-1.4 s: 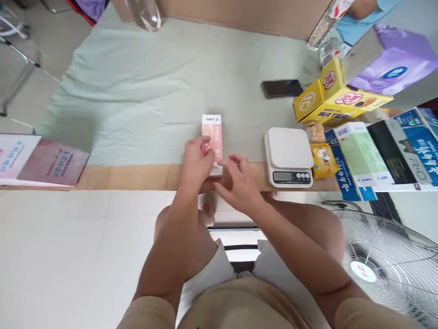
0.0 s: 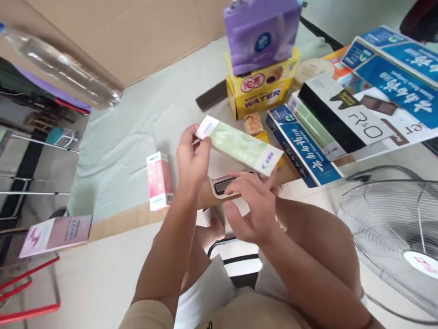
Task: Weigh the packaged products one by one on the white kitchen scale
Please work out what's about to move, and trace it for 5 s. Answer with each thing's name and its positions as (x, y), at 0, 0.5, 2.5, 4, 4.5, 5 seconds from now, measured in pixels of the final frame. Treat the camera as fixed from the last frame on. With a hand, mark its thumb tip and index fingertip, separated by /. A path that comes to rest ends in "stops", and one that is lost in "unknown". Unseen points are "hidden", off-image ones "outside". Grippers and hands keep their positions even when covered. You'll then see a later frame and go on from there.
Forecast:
pink toothpaste box: (159, 181) (159, 181) (161, 186) (168, 186) stops
green toothpaste box: (239, 145) (220, 154) hidden (151, 193) stops
small blue toothpaste box: (303, 145) (303, 145) (303, 145) (303, 145) (300, 144) (302, 156)
left hand: (209, 138)/(211, 129) (193, 151)/(192, 142) unknown
right hand: (231, 200)/(228, 200) (224, 197)/(224, 199) (164, 192)/(160, 182) (305, 207)/(319, 197) (300, 183)/(325, 165) (303, 209)/(323, 193)

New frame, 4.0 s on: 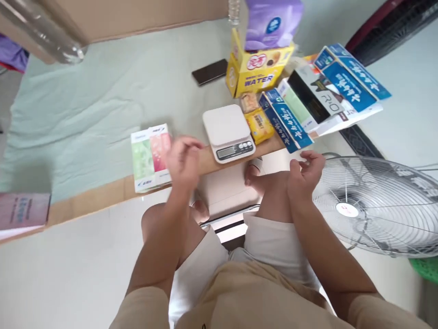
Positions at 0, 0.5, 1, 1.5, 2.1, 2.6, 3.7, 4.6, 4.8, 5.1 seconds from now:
small blue toothpaste box: (285, 120) (284, 119) (290, 118) (225, 120) (224, 121) (83, 150) hidden (121, 161) stops
black and white R&O box: (318, 95) (318, 95) (318, 95) (318, 95) (318, 95) (318, 95) (318, 95) (315, 91) (315, 88) (238, 116)
left hand: (198, 145)/(202, 149) (300, 147)/(291, 135) (311, 174)/(297, 148) (237, 161)/(233, 139) (228, 154)/(218, 130) (68, 204)/(71, 186) unknown
right hand: (290, 161)/(299, 153) (284, 149)/(300, 136) (291, 159)/(302, 150) (228, 154)/(244, 136) (233, 152)/(228, 146) (109, 214)/(95, 210) (170, 173)/(170, 155) (316, 115)/(339, 99) (316, 116)/(335, 105) (242, 142)/(252, 136)

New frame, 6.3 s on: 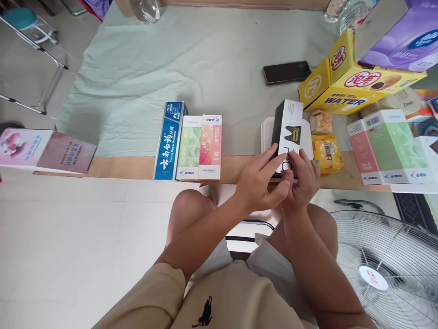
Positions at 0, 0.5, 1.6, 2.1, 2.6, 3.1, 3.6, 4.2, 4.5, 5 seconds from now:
black and white R&O box: (288, 137) (231, 141) stops
green toothpaste box: (400, 145) (400, 145) (422, 150) (403, 140) (298, 140) (287, 135) (263, 132) (251, 136) (251, 141) (251, 141)
pink toothpaste box: (363, 152) (363, 152) (363, 152) (363, 152) (363, 152) (363, 152) (363, 152) (363, 152) (363, 152) (388, 149)
left hand: (286, 182)/(286, 156) (247, 175)/(239, 153) (360, 179)/(360, 169) (412, 180)/(409, 150) (309, 185)/(298, 155) (284, 177)/(277, 146) (268, 184)/(257, 145) (235, 169)/(237, 160) (238, 165)/(241, 159) (375, 176)/(380, 166)
right hand: (287, 170)/(285, 153) (242, 167)/(237, 161) (392, 184)/(412, 176) (397, 171)/(400, 161) (295, 173)/(298, 166) (275, 175)/(296, 158) (253, 166)/(255, 160) (258, 167)/(251, 164) (267, 168)/(261, 167) (394, 179)/(393, 172)

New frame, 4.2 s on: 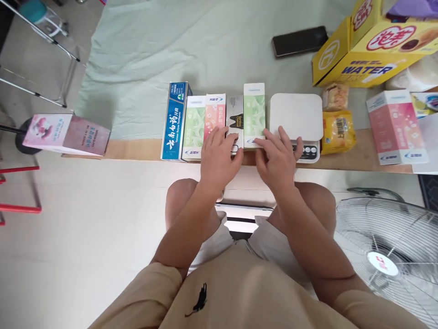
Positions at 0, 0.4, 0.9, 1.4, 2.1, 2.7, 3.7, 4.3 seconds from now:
pink toothpaste box: (397, 127) (397, 127) (403, 124) (380, 124) (291, 112) (291, 112) (198, 119) (194, 124)
left hand: (237, 148)/(239, 140) (240, 143)/(242, 137) (390, 153)/(397, 143) (389, 152)/(413, 121) (294, 149)/(288, 117) (298, 162)/(290, 124) (189, 151)/(186, 133) (169, 144)/(180, 138)
right hand: (260, 147)/(254, 145) (269, 146)/(263, 146) (411, 156)/(412, 148) (389, 153)/(398, 138) (301, 158)/(302, 135) (294, 153)/(303, 135) (203, 158)/(199, 144) (192, 159)/(186, 142)

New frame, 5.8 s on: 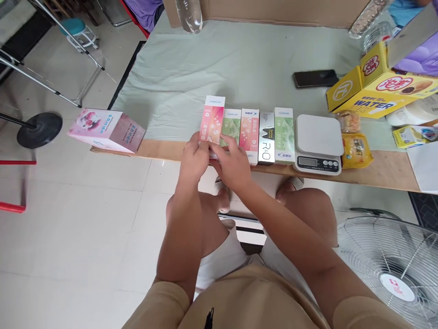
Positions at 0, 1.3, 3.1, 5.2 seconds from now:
large blue toothpaste box: hidden hidden (433, 133) (325, 129)
left hand: (205, 142)/(213, 137) (270, 162)/(277, 149) (372, 125)/(361, 112) (222, 146)/(206, 121)
right hand: (214, 157)/(204, 144) (294, 162)/(287, 155) outside (308, 137)/(325, 110)

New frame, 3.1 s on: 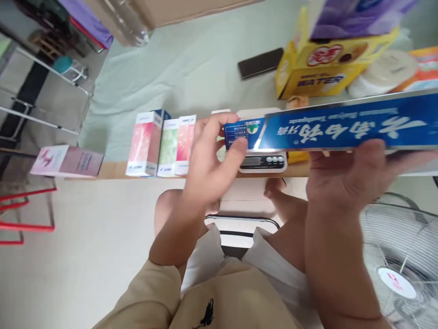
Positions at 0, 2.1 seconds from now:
large blue toothpaste box: (332, 128) (251, 131)
left hand: (244, 136)/(239, 120) (154, 166)/(138, 143)
right hand: (327, 139)/(398, 108) (233, 144)/(240, 112)

